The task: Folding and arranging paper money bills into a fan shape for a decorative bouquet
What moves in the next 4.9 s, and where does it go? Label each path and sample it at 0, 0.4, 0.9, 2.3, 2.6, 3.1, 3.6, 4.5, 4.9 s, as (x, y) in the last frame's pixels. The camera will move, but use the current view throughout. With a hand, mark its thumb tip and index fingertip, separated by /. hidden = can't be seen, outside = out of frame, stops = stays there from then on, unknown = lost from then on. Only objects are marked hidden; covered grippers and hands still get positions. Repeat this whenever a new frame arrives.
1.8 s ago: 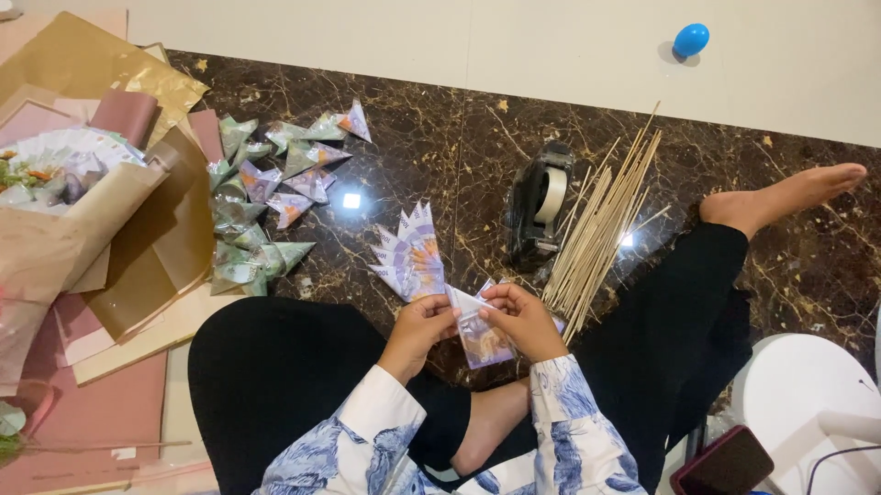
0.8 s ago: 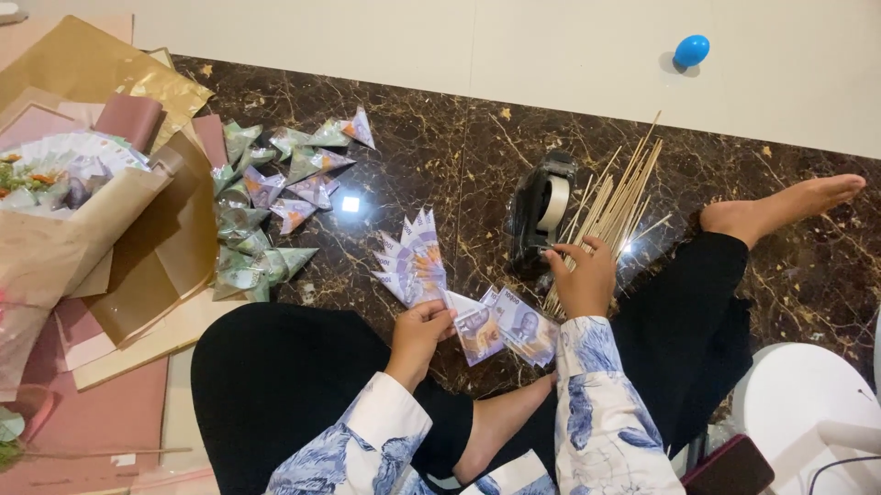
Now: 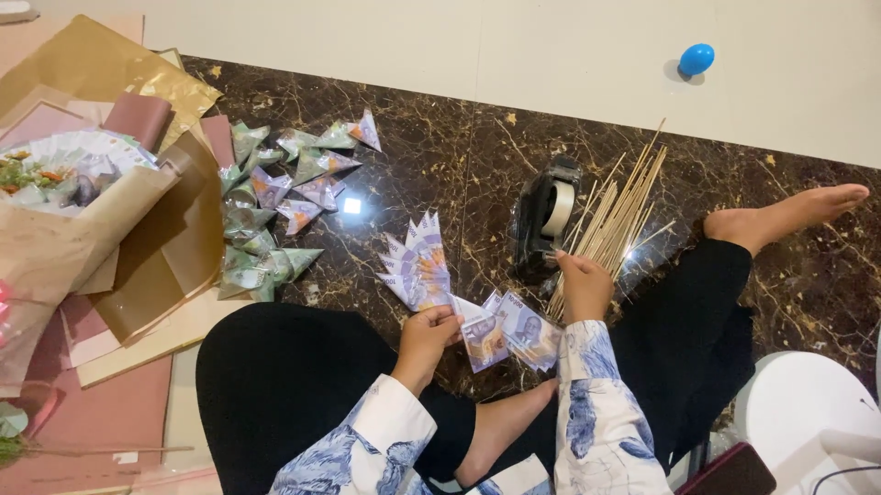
purple banknote: (480, 336) (481, 337) (481, 336) (478, 319) (480, 319) (482, 320) (471, 313) stops
left hand: (463, 319)/(458, 312) (463, 321)/(458, 313) (461, 320)/(458, 313) (460, 308)/(456, 299) (464, 315)/(459, 304) (465, 316)/(463, 304) (449, 309)/(446, 291) (463, 318)/(467, 304) (449, 308)/(451, 302)
right hand: (556, 254)/(564, 259) (556, 263)/(563, 269) (550, 268)/(557, 268) (480, 317)/(502, 274) (484, 319)/(500, 276) (486, 312)/(505, 278) (508, 298)/(508, 290) (470, 317)/(466, 308) (482, 309)/(476, 293)

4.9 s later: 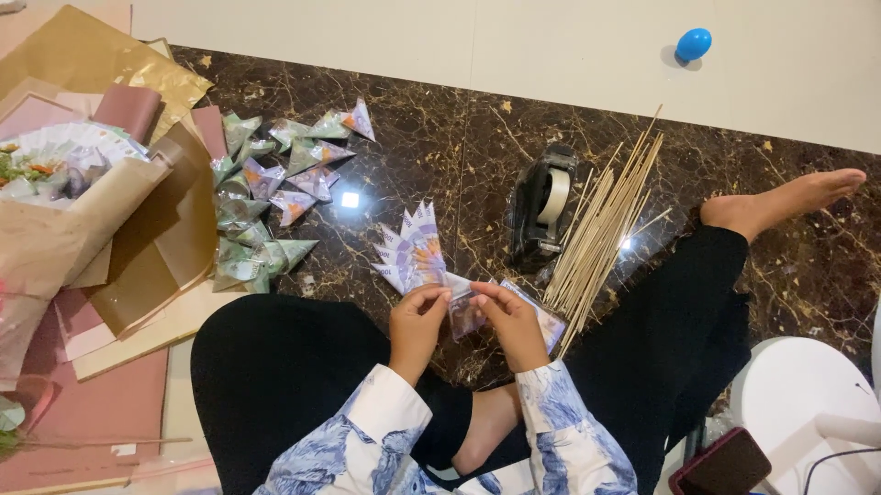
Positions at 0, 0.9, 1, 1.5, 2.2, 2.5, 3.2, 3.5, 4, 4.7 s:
purple banknote: (464, 301) (465, 297) (462, 295) (463, 287) (465, 286) (465, 284) (452, 284) (438, 288) (459, 295) (422, 291)
left hand: (447, 299)/(448, 293) (451, 299)/(449, 286) (446, 296)/(443, 282) (450, 299)/(446, 287) (450, 301)/(452, 289) (450, 302)/(453, 289) (440, 295)/(430, 279) (416, 289)/(406, 275) (433, 307)/(390, 271) (396, 298)/(388, 297)
right hand: (479, 300)/(473, 284) (466, 302)/(466, 300) (471, 303)/(471, 301) (462, 304)/(461, 300) (461, 300)/(461, 298) (457, 298)/(461, 300) (450, 311)/(464, 314) (474, 305)/(485, 284) (474, 304)/(474, 292) (452, 295)/(457, 288)

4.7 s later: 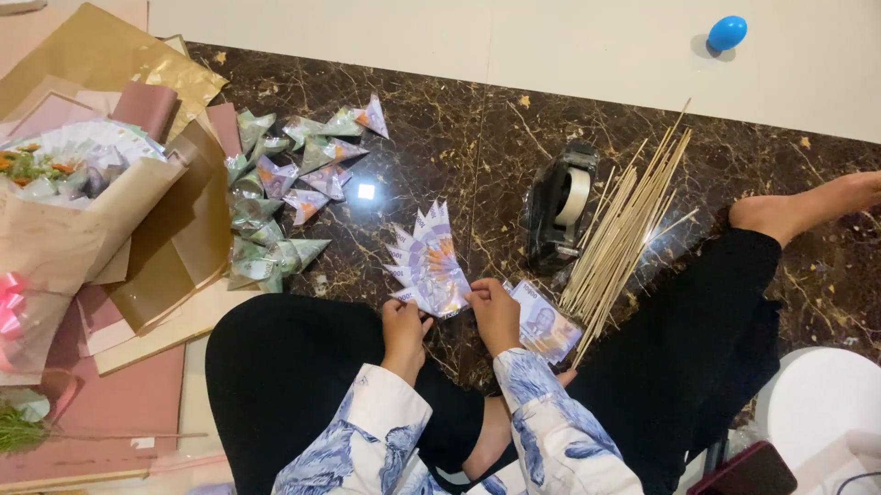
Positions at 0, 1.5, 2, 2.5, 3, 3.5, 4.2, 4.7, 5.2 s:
purple banknote: (438, 293) (428, 288) (428, 285) (425, 280) (426, 281) (421, 281) (429, 301) stops
left hand: (412, 300)/(403, 297) (408, 292)/(392, 292) (443, 301)/(439, 280) (444, 295)/(434, 275) (445, 296)/(434, 271) (453, 317)/(451, 291) (456, 322)/(457, 298) stops
right hand: (468, 298)/(473, 290) (455, 297)/(454, 277) (457, 298)/(453, 279) (456, 301)/(452, 280) (454, 301)/(452, 280) (454, 302)/(450, 280) (528, 316)/(534, 291) (535, 319)/(545, 301) (556, 296)/(559, 283)

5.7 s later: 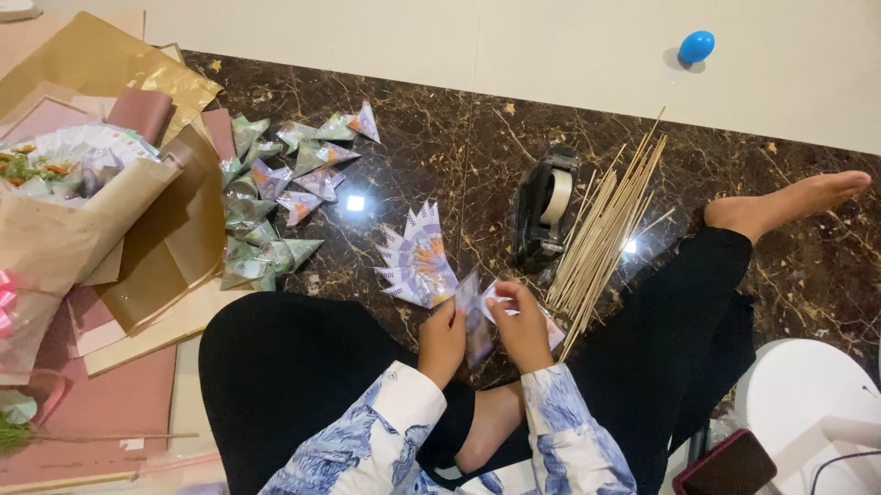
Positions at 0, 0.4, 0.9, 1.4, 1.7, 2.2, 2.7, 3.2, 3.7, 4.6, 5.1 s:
purple banknote: (475, 319) (480, 297) (468, 302) (472, 310) (469, 305) (464, 310) (474, 319) (473, 316) (475, 318) (442, 304) (446, 321)
left hand: (461, 311)/(464, 297) (469, 316)/(462, 279) (452, 311)/(446, 305) (468, 333)/(458, 328) (464, 324)/(457, 316) (466, 318)/(443, 293) (483, 336)/(478, 314) (480, 332)/(476, 314) (467, 313)/(472, 304) (406, 292)/(398, 288) (413, 324)/(414, 313)
right hand: (488, 302)/(497, 287) (507, 292)/(501, 282) (487, 307)/(488, 287) (488, 308)/(486, 296) (483, 308)/(481, 294) (476, 314)/(466, 303) (478, 309)/(474, 301) (480, 311)/(484, 294) (480, 313)/(479, 294) (450, 316)/(463, 287) (459, 328)/(470, 310)

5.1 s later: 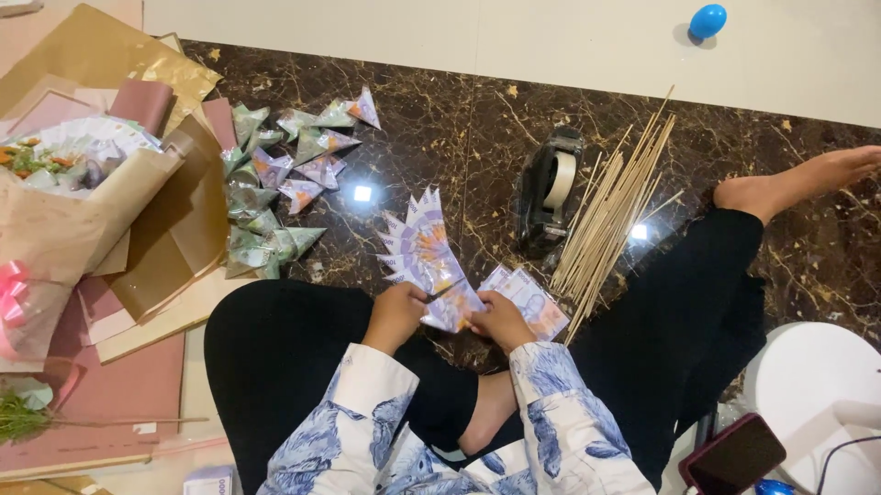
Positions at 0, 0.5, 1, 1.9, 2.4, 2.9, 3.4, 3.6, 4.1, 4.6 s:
purple banknote: (453, 307) (473, 270) (484, 267) (461, 304) (455, 318) (448, 322) (472, 309) (476, 303) (480, 310) (481, 313)
left hand: (420, 309)/(422, 299) (458, 293)/(447, 270) (459, 287)/(456, 266) (450, 282)/(451, 268) (435, 275)/(446, 266) (436, 274)/(439, 260) (466, 305)/(453, 253) (473, 309)/(475, 284) (476, 310)/(479, 297) (478, 315)/(481, 303)
right hand: (467, 315)/(478, 297) (474, 290)/(478, 282) (482, 284)/(486, 283) (456, 303)/(464, 265) (466, 294)/(468, 273) (455, 300)/(438, 295) (467, 292)/(471, 283) (488, 279)/(484, 277) (495, 275)/(494, 270) (498, 275)/(498, 274)

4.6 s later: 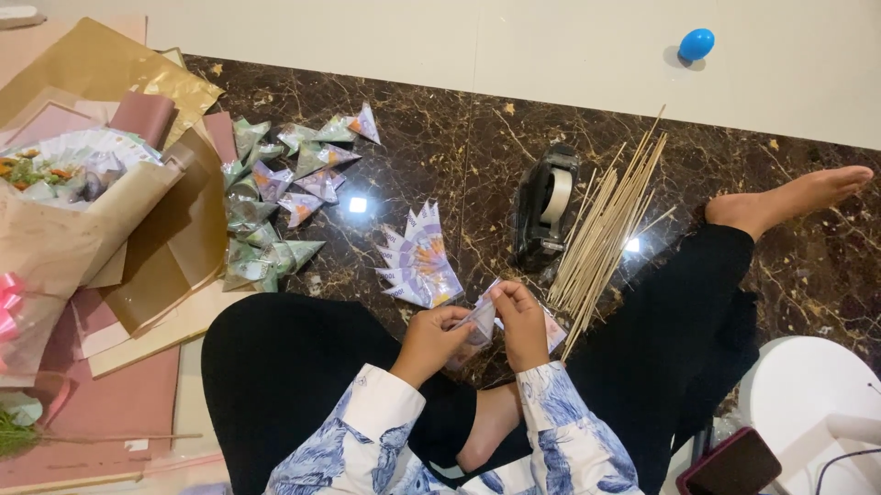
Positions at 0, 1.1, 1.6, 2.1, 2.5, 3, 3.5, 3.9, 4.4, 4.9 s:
purple banknote: (476, 327) (473, 330) (482, 332) (483, 336) (483, 335) (498, 358) (503, 364) (496, 348) (493, 343) (486, 327)
left hand: (473, 330)/(476, 318) (460, 307)/(459, 296) (457, 316)/(456, 306) (462, 320)/(460, 316) (460, 320)/(458, 319) (479, 348)/(477, 344) (484, 351)/(482, 348) (476, 340)/(476, 337) (475, 333)/(471, 331) (462, 319)/(462, 321)
right hand: (493, 289)/(492, 288) (475, 312)/(486, 288) (481, 316)/(489, 288) (480, 319)/(488, 290) (480, 318)/(489, 289) (559, 243)/(561, 239) (550, 243)/(557, 242) (555, 243)/(560, 248) (548, 251)/(553, 255) (550, 261)/(554, 262)

